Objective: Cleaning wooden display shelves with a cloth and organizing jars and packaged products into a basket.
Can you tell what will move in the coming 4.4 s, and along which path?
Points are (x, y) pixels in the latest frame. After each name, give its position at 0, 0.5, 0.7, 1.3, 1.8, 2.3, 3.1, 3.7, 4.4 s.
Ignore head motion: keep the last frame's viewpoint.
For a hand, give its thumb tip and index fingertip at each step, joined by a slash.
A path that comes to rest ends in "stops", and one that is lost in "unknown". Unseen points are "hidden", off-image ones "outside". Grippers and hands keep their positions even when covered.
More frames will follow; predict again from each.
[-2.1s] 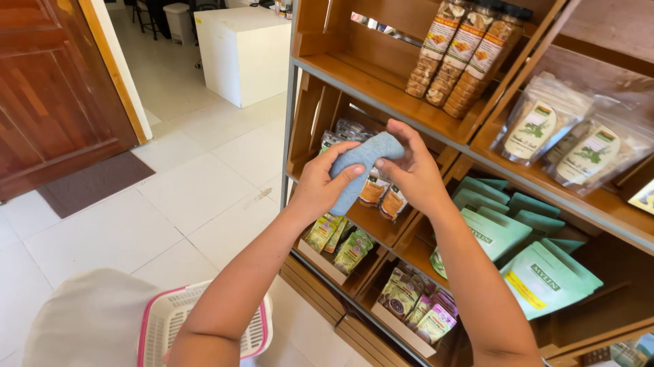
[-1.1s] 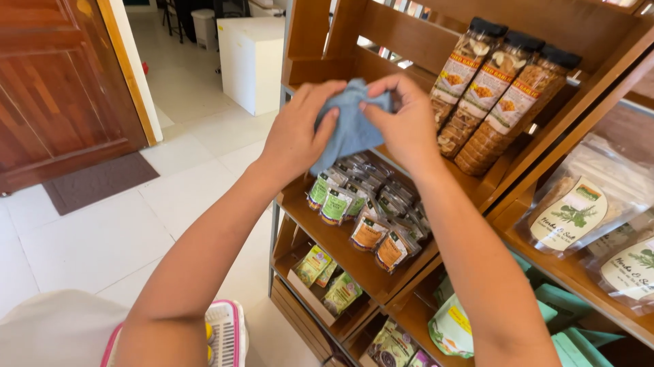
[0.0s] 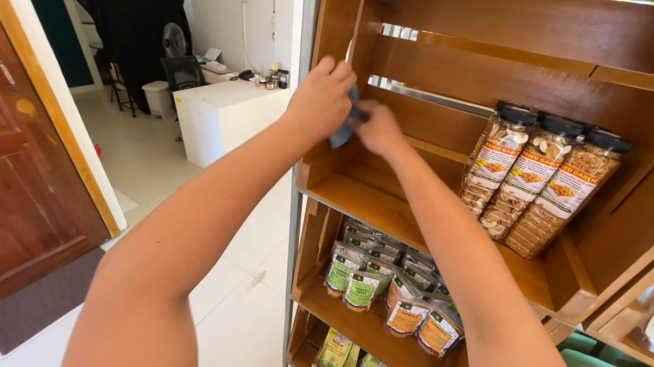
blue cleaning cloth: (345, 120) (345, 95) (348, 59) (336, 89) (337, 89) (382, 96) (384, 132) (357, 193) (375, 189)
left hand: (344, 105)/(337, 95) (337, 108)/(336, 108) (344, 78)/(338, 80) (332, 112)/(330, 114) (328, 117)/(325, 121) (366, 107)/(376, 98) (372, 120)/(382, 122) (348, 191)/(362, 184) (363, 197)/(379, 195)
right hand: (354, 124)/(351, 107) (361, 107)/(352, 91) (359, 98)/(362, 62) (351, 119)/(348, 97) (349, 113)/(347, 91) (395, 110)/(398, 83) (402, 125)/(403, 124) (352, 203)/(359, 194) (373, 218)/(376, 205)

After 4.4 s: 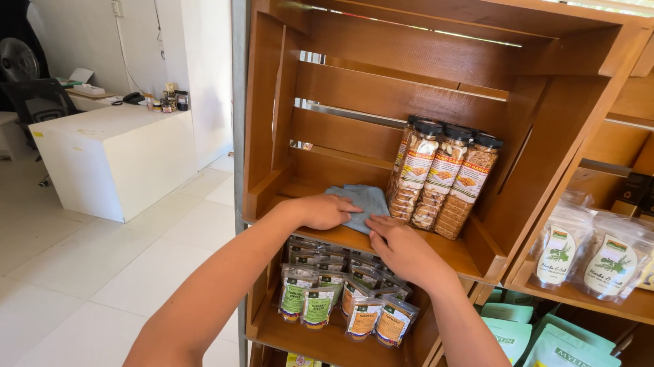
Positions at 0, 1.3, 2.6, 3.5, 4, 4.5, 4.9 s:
blue cleaning cloth: (362, 205) (317, 208) (537, 245) (513, 238) (562, 134) (545, 9) outside
left hand: (351, 215)/(360, 210) (321, 219)/(323, 208) (538, 243)/(536, 234) (503, 260)/(521, 254) (548, 171)/(587, 160) (534, 42)/(576, 12) (398, 21)/outside
right hand: (373, 233)/(366, 220) (340, 231)/(334, 218) (561, 258)/(549, 236) (531, 264)/(526, 255) (594, 181)/(600, 168) (563, 76)/(603, 18) (447, 44)/outside

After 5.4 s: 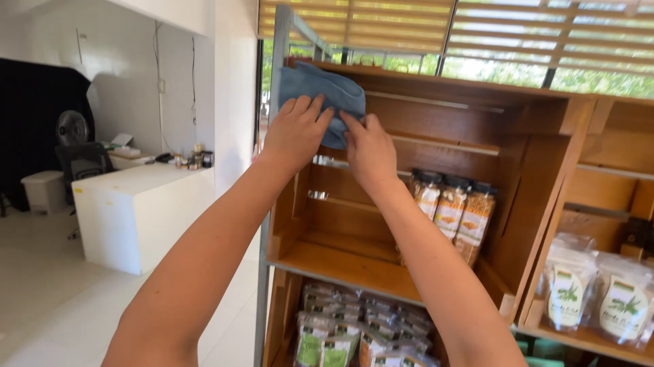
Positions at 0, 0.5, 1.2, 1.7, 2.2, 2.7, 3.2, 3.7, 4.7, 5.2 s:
blue cleaning cloth: (323, 100) (358, 123) (356, 134) (374, 123) (435, 126) (368, 125) (354, 149) (350, 172) (347, 235) (347, 231)
left hand: (321, 118)/(331, 110) (342, 122)/(355, 107) (354, 150)/(358, 130) (367, 142)/(375, 120) (415, 132)/(440, 133) (345, 140)/(367, 132) (339, 167)/(351, 162) (332, 174)/(347, 170) (347, 234)/(348, 229) (343, 235)/(346, 229)
right hand: (347, 137)/(343, 115) (378, 133)/(371, 115) (374, 145)/(369, 122) (396, 135)/(391, 115) (448, 150)/(455, 119) (380, 147)/(382, 122) (369, 168)/(360, 146) (356, 192)/(357, 165) (363, 243)/(357, 238) (359, 241)/(351, 228)

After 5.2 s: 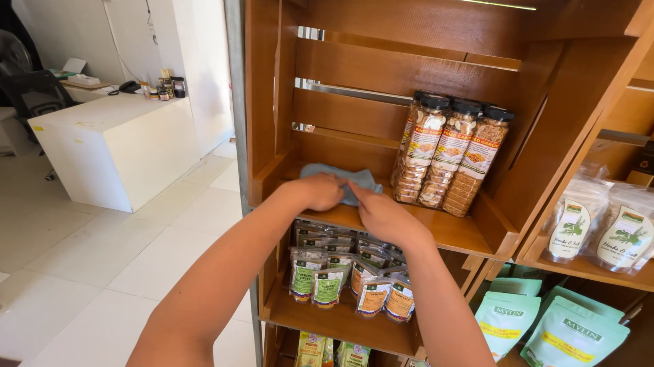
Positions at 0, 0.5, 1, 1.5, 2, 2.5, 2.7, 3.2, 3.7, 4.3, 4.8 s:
blue cleaning cloth: (344, 181) (328, 178) (370, 205) (444, 230) (460, 234) (356, 214) (329, 201) (313, 192) stops
tall black-lidded jar of fried garlic: (420, 149) (420, 149) (420, 149) (420, 149) (420, 149) (420, 149) (420, 149) (420, 149) (423, 145) (422, 149) (432, 160)
tall black-lidded jar of fried garlic: (449, 154) (449, 154) (449, 154) (449, 154) (449, 154) (449, 154) (449, 154) (449, 154) (451, 153) (454, 151) (465, 166)
left hand: (342, 190)/(345, 181) (318, 189)/(312, 186) (368, 224)/(363, 215) (468, 249)/(463, 230) (471, 249)/(472, 237) (338, 225)/(345, 218) (302, 211)/(309, 209) (411, 195)/(416, 175) (445, 172)/(424, 138) (443, 177)/(412, 150) (457, 192)/(430, 160)
right hand: (363, 203)/(353, 186) (347, 197)/(337, 177) (415, 234)/(397, 209) (518, 283)/(509, 249) (504, 288)/(512, 247) (382, 249)/(383, 222) (350, 222)/(343, 203) (449, 195)/(464, 168) (457, 186)/(472, 167) (441, 178)/(463, 168) (455, 194)/(461, 180)

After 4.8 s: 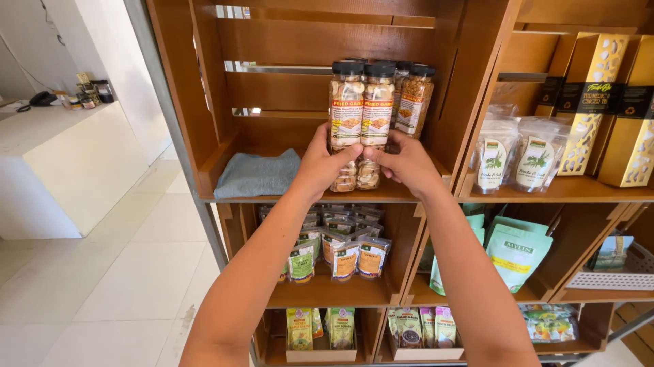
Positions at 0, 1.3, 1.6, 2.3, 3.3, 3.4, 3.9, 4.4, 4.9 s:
tall black-lidded jar of fried garlic: (346, 124) outside outside outside outside stops
tall black-lidded jar of fried garlic: (375, 125) outside outside outside outside stops
left hand: (366, 150)/(344, 125) outside outside outside outside outside outside outside (394, 207)/(389, 183)
right hand: (368, 152)/(375, 139) outside outside outside outside outside outside outside (424, 185)/(431, 147)

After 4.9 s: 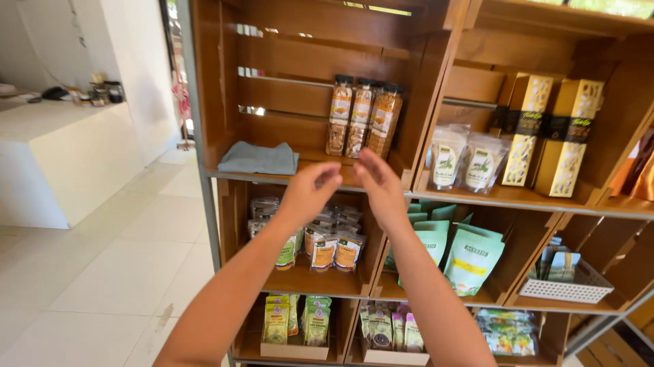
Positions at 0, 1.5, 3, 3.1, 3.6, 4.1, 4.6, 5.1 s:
tall black-lidded jar of fried garlic: (338, 115) (325, 115) outside outside outside outside outside outside
tall black-lidded jar of fried garlic: (359, 118) (343, 115) outside outside outside outside outside outside
left hand: (341, 180)/(340, 167) (334, 132)/(323, 121) outside outside outside outside outside outside
right hand: (360, 170)/(367, 149) (333, 126)/(352, 120) outside outside outside outside outside outside

